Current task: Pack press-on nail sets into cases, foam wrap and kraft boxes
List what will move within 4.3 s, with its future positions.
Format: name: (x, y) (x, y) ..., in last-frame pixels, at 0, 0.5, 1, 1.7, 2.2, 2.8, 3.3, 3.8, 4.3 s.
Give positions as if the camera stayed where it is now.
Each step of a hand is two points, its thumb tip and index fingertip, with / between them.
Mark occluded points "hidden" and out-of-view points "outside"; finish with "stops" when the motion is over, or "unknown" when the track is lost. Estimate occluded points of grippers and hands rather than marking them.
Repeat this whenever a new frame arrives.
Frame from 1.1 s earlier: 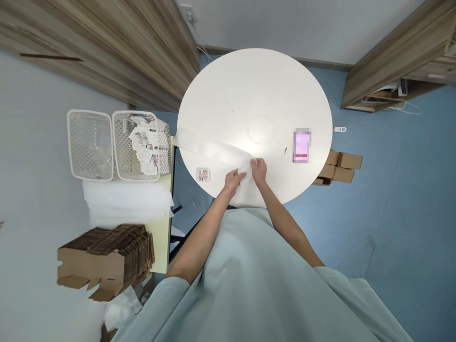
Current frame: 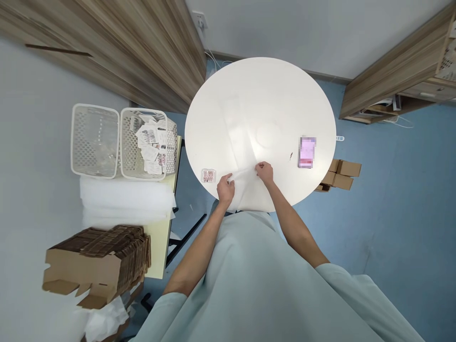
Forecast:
white foam wrap sheet: (242, 157) (252, 157) (249, 154) (252, 150) (259, 151) (262, 149) (269, 150) (270, 148) (265, 144)
small clear press-on nail case: (209, 176) (209, 176) (209, 176) (209, 176) (209, 176) (211, 176) (213, 177) (257, 184) (255, 186)
left hand: (232, 181)/(233, 174) (238, 184)/(237, 175) (244, 181)/(240, 172) (253, 175)/(251, 172) (249, 179)/(244, 176) (223, 176)/(219, 165) (209, 184)/(213, 170) (250, 191)/(258, 178) (248, 193)/(258, 181)
right hand: (257, 166)/(256, 167) (261, 164)/(261, 166) (249, 170)/(253, 169) (252, 169)/(255, 171) (270, 173)/(270, 175) (276, 172)/(275, 175) (284, 175)/(283, 176) (282, 169)/(280, 171) (276, 170)/(278, 170)

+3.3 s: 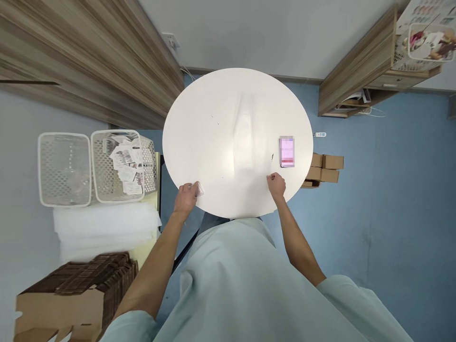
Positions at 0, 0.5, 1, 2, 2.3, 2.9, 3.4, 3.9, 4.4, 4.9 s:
white foam wrap sheet: (251, 155) (251, 152) (245, 150) (247, 151) (244, 139) (244, 139) (238, 137) (233, 137) (234, 140) (243, 142)
small clear press-on nail case: (197, 189) (241, 190) (241, 192) (239, 192) hidden hidden hidden hidden hidden hidden
left hand: (194, 197)/(197, 183) (237, 199)/(243, 184) (235, 200)/(244, 187) (235, 197)/(240, 187) (231, 186)/(230, 187) (224, 186)/(225, 187) (223, 188)/(224, 189) (227, 193)/(229, 195) (228, 194)/(231, 190) (238, 207)/(239, 195)
right hand: (269, 177)/(268, 179) (266, 172)/(264, 174) (260, 173)/(263, 173) (244, 194)/(244, 197) (231, 195)/(230, 196) (238, 193)/(242, 193) (236, 193)/(238, 195) (243, 193)/(245, 192) (239, 195)/(243, 197) (240, 195)/(243, 197)

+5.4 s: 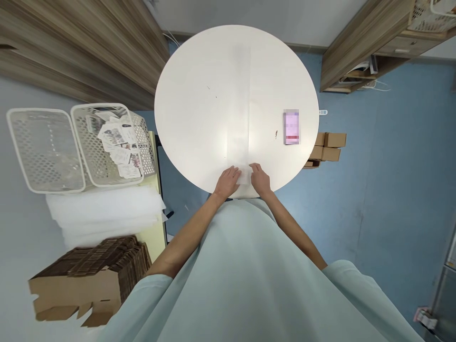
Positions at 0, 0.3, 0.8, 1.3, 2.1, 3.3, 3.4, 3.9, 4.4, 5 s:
white foam wrap sheet: (239, 119) (235, 118) (232, 113) (232, 111) (229, 127) (229, 142) (229, 143) (227, 137) (228, 137) (231, 156)
left hand: (236, 184)/(243, 173) (238, 180)/(240, 171) (232, 165)/(227, 159) (234, 164)/(240, 159) (230, 167)/(227, 170) (234, 182)/(234, 167) (235, 182)/(233, 169) (228, 165)/(227, 171) (227, 163)/(231, 152) (235, 186)/(232, 174)
right hand: (253, 174)/(247, 168) (250, 176)/(243, 170) (246, 163)/(246, 163) (243, 167)/(237, 158) (241, 165)/(242, 164) (239, 181)/(236, 169) (239, 181)/(237, 170) (240, 160)/(240, 161) (239, 161)/(233, 151) (242, 184)/(240, 173)

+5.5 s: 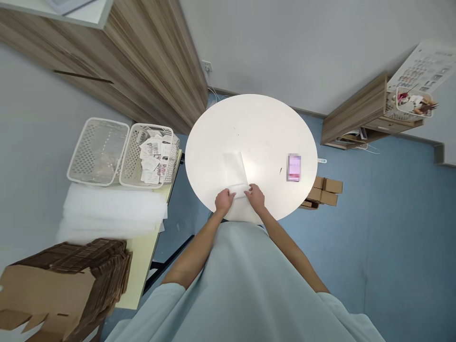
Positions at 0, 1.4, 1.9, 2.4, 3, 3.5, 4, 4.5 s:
white foam wrap sheet: (236, 177) (242, 181) (241, 190) (240, 191) (238, 185) (223, 189) (217, 189) (214, 190)
left hand: (234, 193)/(231, 194) (239, 189)/(233, 184) (238, 202)/(241, 191) (238, 197)/(238, 194) (240, 189)/(229, 185) (214, 189)/(207, 184) (195, 204)/(197, 198) (145, 256)/(150, 255)
right hand: (246, 191)/(247, 187) (246, 188)/(248, 182) (242, 204)/(241, 193) (243, 197)/(241, 192) (245, 187)/(242, 180) (219, 193)/(225, 193) (220, 194)/(226, 197) (198, 211)/(208, 211)

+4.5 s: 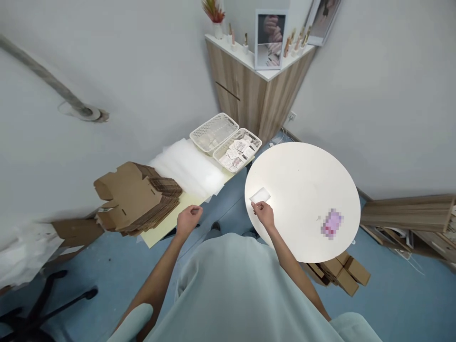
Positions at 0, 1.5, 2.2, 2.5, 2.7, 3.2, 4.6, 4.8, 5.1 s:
kraft cardboard mailer box: (127, 197) (121, 196) (177, 165) (278, 192) (298, 208) (294, 209) (283, 200) stops
left hand: (200, 209)/(201, 211) (145, 205)/(153, 204) (174, 195)/(191, 188) (269, 213)/(285, 215) (290, 222)/(302, 226) (277, 222)/(286, 225) (280, 208)/(279, 197) (278, 206)/(272, 199) (283, 207)/(277, 201)
right hand: (252, 203)/(254, 208) (178, 208)/(181, 211) (224, 198)/(226, 197) (296, 214)/(296, 216) (316, 227)/(312, 233) (306, 234)/(305, 233) (287, 220)/(303, 206) stops

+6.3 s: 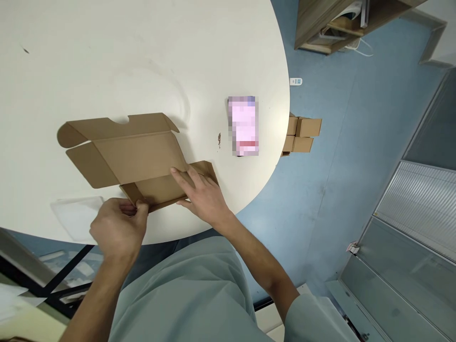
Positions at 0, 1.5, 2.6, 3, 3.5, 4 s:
white foam wrap sheet: (76, 219) (76, 219) (95, 226) (160, 218) (174, 195) (177, 199)
kraft cardboard mailer box: (140, 165) (165, 175) (152, 205) (152, 194) stops
left hand: (141, 202)/(133, 209) (143, 211)/(143, 204) (88, 250)/(56, 249) (138, 239)/(135, 220) (154, 207)/(146, 197) (152, 203)/(152, 196)
right hand: (178, 199)/(167, 168) (202, 194)/(204, 195) (179, 229)/(184, 216) (175, 226)/(168, 202) (192, 199)/(186, 193) (186, 199)/(187, 198)

